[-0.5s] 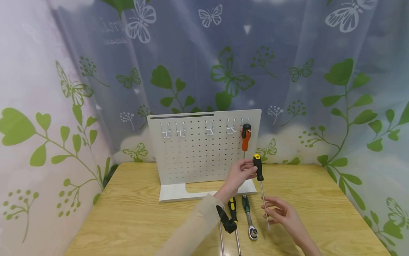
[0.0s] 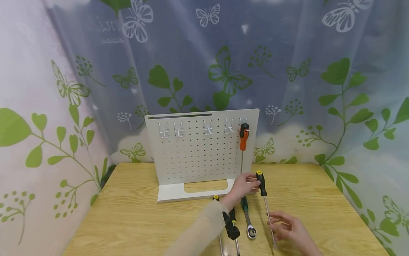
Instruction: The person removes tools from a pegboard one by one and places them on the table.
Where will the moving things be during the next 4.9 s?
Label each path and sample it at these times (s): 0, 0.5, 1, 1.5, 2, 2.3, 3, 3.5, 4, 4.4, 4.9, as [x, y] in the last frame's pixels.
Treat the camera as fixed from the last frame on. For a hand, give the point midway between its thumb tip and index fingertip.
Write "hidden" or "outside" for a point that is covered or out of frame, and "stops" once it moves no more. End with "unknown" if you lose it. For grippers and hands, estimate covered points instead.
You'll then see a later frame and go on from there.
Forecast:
black screwdriver with yellow cap: [264, 196] [264, 208] [264, 216] stops
left hand: [256, 176] [255, 186] [255, 193] [256, 194] [256, 194] [251, 186] [234, 161] [231, 149] [234, 139] [238, 138] [240, 140]
right hand: [266, 214] [267, 226] [267, 232] [267, 232] [267, 229] [268, 215] [257, 178] [246, 162] [240, 161] [239, 165] [242, 169]

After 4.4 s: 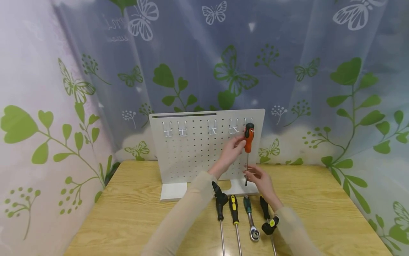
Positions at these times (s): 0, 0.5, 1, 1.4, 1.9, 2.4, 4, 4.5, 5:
orange and black screwdriver: [247, 152] [251, 155] [255, 159] [259, 162] [269, 170] [281, 188] [289, 220] stops
left hand: [243, 139] [245, 141] [249, 142] [254, 145] [262, 153] [273, 170] [287, 217] unknown
right hand: [243, 166] [247, 170] [253, 175] [256, 177] [265, 187] [278, 205] [291, 238] stops

